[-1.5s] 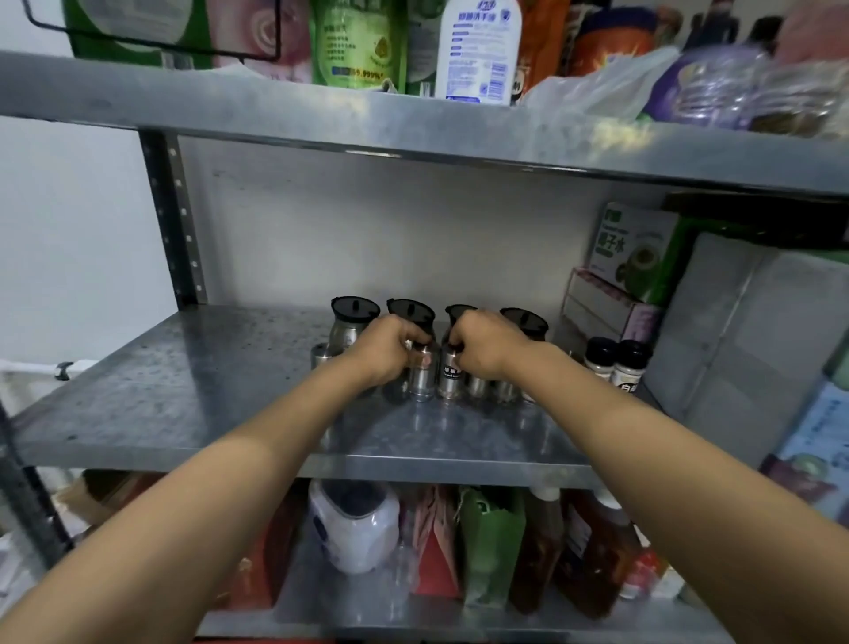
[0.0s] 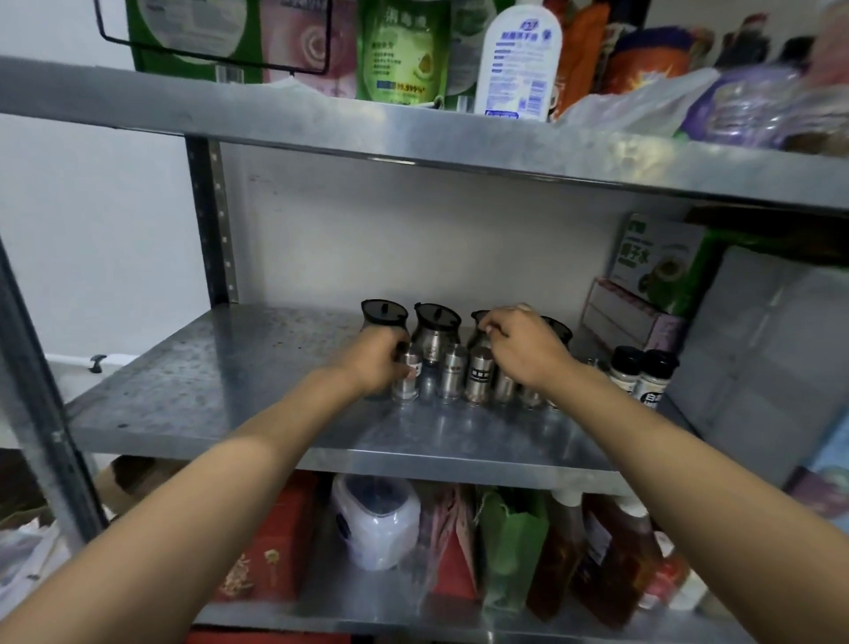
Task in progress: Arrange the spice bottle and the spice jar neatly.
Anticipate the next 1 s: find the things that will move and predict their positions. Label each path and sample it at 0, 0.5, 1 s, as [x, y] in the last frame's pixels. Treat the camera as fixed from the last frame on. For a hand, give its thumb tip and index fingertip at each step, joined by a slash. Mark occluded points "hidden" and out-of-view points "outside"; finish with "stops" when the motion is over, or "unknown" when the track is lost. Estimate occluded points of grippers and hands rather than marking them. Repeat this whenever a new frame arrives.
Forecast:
steel spice shaker with white label: [407, 376] [421, 370] [424, 371]
left hand: [410, 371]/[407, 354] [420, 373]/[428, 343] [392, 345]/[415, 336]
right hand: [498, 328]/[485, 332] [521, 324]/[501, 322] [540, 311]/[530, 310]

